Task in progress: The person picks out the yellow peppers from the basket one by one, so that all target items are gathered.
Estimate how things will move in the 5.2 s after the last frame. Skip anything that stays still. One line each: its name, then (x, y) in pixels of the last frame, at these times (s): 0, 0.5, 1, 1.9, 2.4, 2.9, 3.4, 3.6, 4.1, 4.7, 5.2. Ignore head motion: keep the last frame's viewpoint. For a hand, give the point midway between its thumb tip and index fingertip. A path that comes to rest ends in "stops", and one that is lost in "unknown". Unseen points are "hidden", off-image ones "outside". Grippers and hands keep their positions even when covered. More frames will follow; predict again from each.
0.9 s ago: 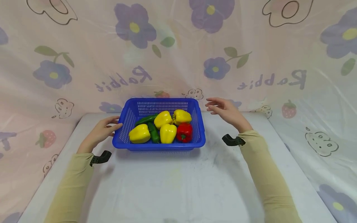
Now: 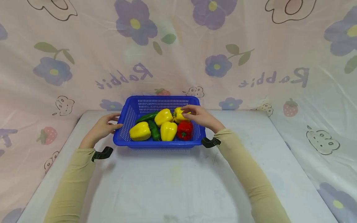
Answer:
right hand: (183, 113) (177, 117) (171, 120) (169, 124) (169, 126) (168, 127) stops

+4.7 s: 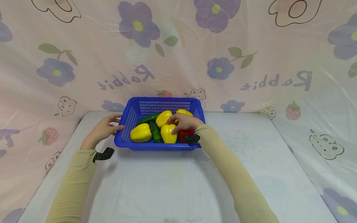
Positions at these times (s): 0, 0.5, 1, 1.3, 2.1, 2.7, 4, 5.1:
yellow bell pepper: (169, 134) (169, 135) (169, 135) (169, 135) (171, 132) (179, 122) (212, 113) (213, 120)
right hand: (170, 129) (169, 131) (171, 132) (172, 130) (173, 125) (182, 117) (217, 107) (217, 114)

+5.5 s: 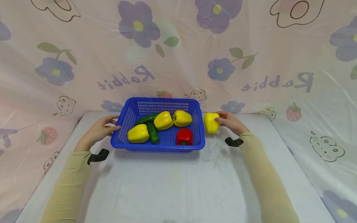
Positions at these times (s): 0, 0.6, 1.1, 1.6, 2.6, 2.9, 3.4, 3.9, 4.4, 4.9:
right hand: (216, 117) (214, 116) (216, 115) (216, 114) (219, 112) (222, 107) (216, 94) (199, 93) (183, 99) (168, 106)

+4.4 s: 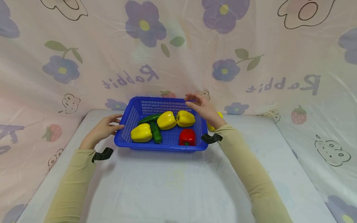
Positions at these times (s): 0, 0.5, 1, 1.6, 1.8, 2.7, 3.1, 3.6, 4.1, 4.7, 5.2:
right hand: (187, 99) (172, 106) (160, 113) (153, 120) (151, 121) (151, 126) (150, 127) (146, 130) (146, 135) stops

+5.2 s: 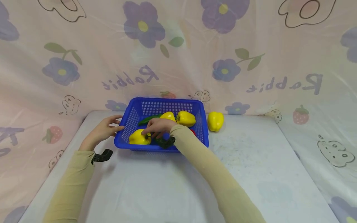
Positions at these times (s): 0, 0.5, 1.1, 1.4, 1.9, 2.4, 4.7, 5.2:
yellow bell pepper: (140, 138) (140, 137) (140, 138) (141, 138) (147, 131) (159, 123) (224, 118) (231, 127)
right hand: (146, 134) (145, 135) (142, 138) (143, 136) (151, 128) (163, 119) (232, 112) (236, 121)

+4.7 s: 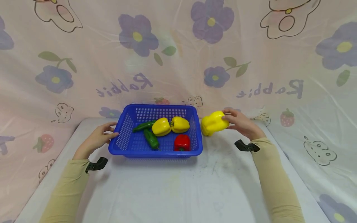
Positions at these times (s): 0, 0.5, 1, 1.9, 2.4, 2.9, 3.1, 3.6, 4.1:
yellow bell pepper: (216, 122) (223, 130) (226, 140) (226, 141) (227, 140) (226, 136) (226, 133) (223, 129) (223, 128)
right hand: (223, 115) (228, 124) (230, 133) (231, 134) (232, 135) (233, 131) (232, 128) (231, 124) (231, 122)

